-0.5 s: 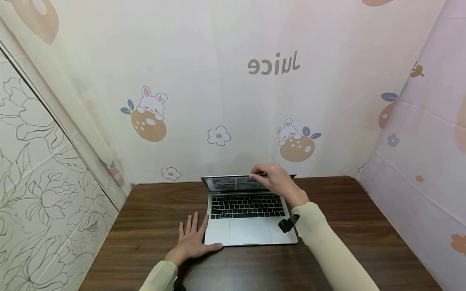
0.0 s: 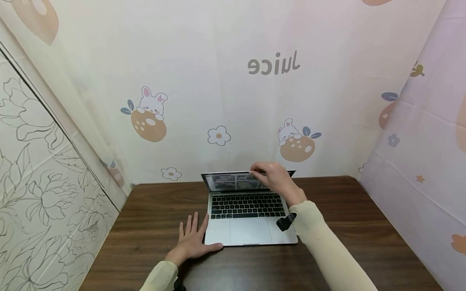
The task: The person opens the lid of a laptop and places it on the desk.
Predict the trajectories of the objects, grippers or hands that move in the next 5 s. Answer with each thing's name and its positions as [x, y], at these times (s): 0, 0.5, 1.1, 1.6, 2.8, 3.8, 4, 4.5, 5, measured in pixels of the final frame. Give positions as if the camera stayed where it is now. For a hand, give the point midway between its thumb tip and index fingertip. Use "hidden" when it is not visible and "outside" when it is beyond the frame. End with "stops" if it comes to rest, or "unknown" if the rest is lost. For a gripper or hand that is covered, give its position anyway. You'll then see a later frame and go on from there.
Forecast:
right hand: [257, 174] [257, 172] [256, 168] [256, 166] [255, 161] [255, 157] stops

